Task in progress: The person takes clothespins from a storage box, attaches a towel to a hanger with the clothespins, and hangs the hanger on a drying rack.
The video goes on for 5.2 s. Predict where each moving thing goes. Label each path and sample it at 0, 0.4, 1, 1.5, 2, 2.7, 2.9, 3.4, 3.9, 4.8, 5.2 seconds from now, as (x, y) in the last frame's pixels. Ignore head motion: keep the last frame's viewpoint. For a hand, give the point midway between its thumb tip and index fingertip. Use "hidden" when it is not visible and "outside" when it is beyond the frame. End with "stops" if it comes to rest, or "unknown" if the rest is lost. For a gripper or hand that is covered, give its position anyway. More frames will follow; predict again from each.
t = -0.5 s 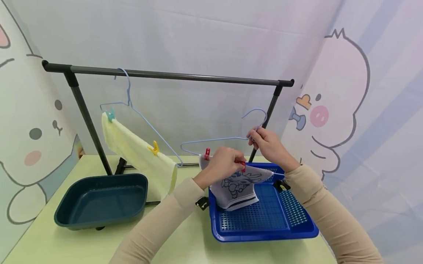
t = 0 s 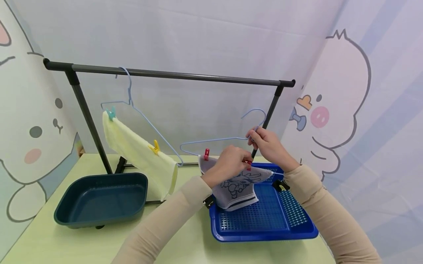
red clothespin: (249, 165) (251, 165) (253, 166) (253, 165) (254, 163) (255, 166) (256, 166) (256, 166) stops
left hand: (252, 165) (255, 167) (252, 169) (255, 170) (258, 167) (256, 169) (257, 169) (258, 169) (258, 167) (231, 137) (229, 140)

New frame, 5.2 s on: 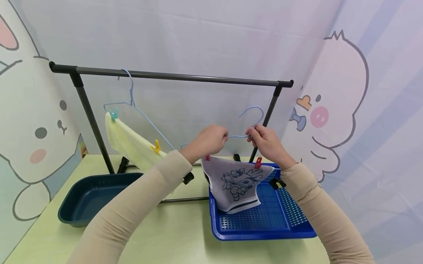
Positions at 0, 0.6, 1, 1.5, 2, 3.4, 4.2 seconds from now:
light blue wire hanger: (239, 137) (241, 128) (239, 119) (233, 105) (223, 100) (209, 108) hidden
grey towel with cartoon print: (235, 182) (236, 177) (234, 169) (224, 158) (215, 156) (209, 160) hidden
red clothespin: (208, 158) (207, 151) (206, 142) (196, 127) (188, 123) (182, 127) hidden
red clothespin: (258, 164) (260, 156) (259, 148) (249, 138) (237, 135) (224, 138) hidden
left hand: (228, 139) (227, 131) (224, 120) (215, 105) (204, 98) (191, 110) unknown
right hand: (249, 132) (257, 130) (267, 127) (271, 128) (265, 129) (247, 132) unknown

